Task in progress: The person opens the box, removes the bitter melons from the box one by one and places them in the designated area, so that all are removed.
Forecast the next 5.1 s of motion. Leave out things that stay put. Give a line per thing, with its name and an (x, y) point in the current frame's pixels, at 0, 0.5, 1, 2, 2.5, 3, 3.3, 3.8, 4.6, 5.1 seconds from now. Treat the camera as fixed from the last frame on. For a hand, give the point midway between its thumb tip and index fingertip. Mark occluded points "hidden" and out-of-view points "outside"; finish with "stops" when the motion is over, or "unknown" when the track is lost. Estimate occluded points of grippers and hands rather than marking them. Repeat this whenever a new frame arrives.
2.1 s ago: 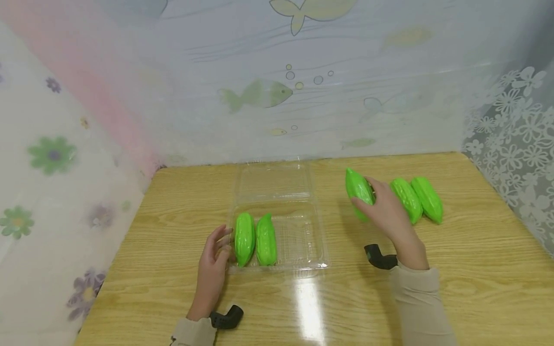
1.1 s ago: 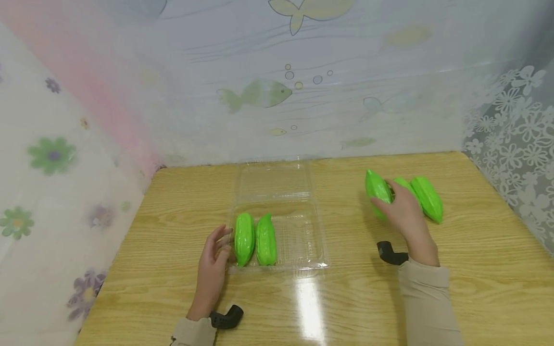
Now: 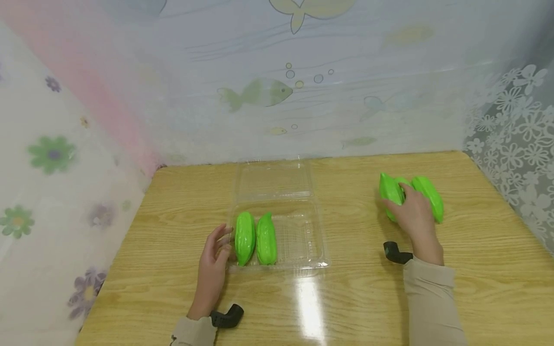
right hand: (390, 190) (388, 192) (387, 193) (388, 194) (390, 193) (394, 186) (383, 182) (365, 185) (355, 184) (332, 202)

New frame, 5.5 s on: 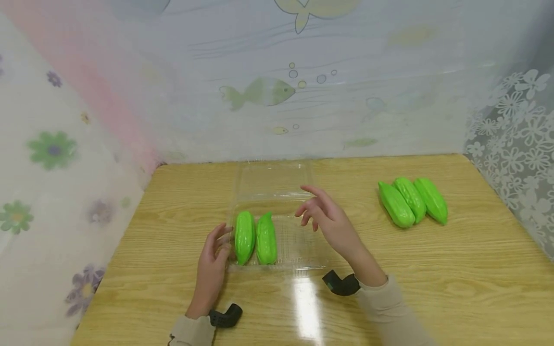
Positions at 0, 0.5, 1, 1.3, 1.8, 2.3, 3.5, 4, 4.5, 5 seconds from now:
green toy bitter melon: (267, 239) (267, 239) (267, 239) (267, 239) (266, 240) (265, 241) (264, 237) (266, 235) (270, 233) (274, 229)
right hand: (301, 195) (280, 210) (273, 219) (270, 222) (268, 230) (266, 236) (258, 242) (259, 242) (263, 235) (272, 228)

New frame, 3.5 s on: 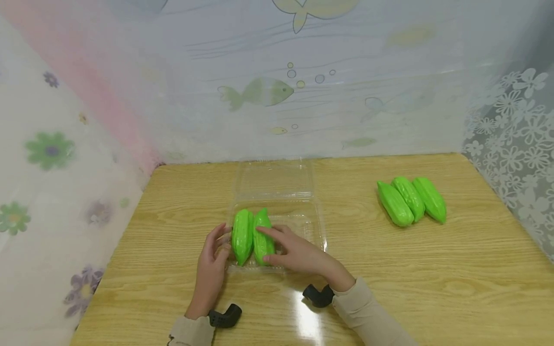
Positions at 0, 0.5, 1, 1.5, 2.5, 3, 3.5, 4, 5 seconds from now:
green toy bitter melon: (263, 237) (265, 235) (269, 233) (274, 229) (280, 216) (284, 211) (288, 211) (303, 204) (348, 189)
right hand: (257, 241) (258, 242) (262, 235) (271, 227) (281, 216) (286, 207) (290, 199) (307, 190) (354, 178)

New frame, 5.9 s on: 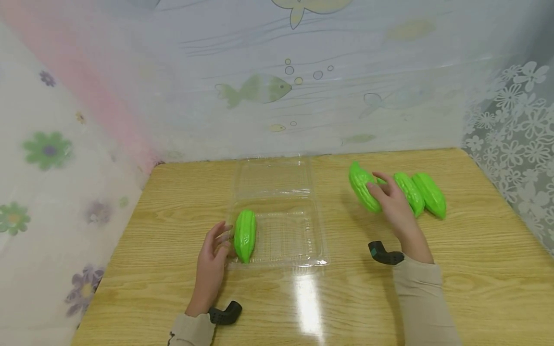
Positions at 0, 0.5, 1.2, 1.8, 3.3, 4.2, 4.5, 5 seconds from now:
green toy bitter melon: (366, 187) (376, 188) (376, 194) (375, 198) (377, 202) stops
right hand: (368, 177) (374, 177) (371, 187) (369, 190) (372, 190) (369, 180) (356, 181) (337, 183)

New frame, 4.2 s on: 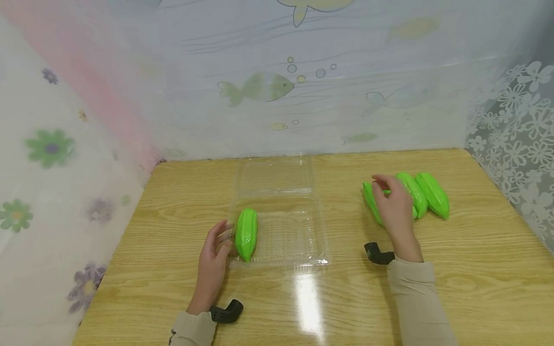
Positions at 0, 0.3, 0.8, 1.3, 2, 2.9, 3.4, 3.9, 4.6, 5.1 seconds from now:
right hand: (371, 179) (358, 181) (339, 182) (315, 192) (289, 205) (269, 214) (256, 215) (247, 220) (239, 231) (238, 228)

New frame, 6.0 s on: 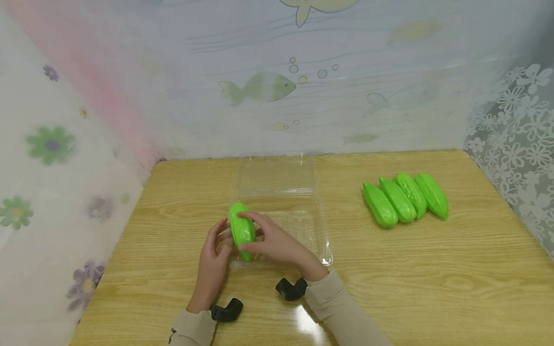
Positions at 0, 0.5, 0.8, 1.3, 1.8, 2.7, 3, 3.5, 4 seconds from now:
green toy bitter melon: (242, 231) (249, 221) (252, 217) (268, 207) (289, 197) (323, 191) (330, 192) (343, 194) (351, 194)
right hand: (236, 230) (244, 221) (248, 215) (260, 207) (283, 196) (319, 185) (326, 186) (338, 190) (348, 189)

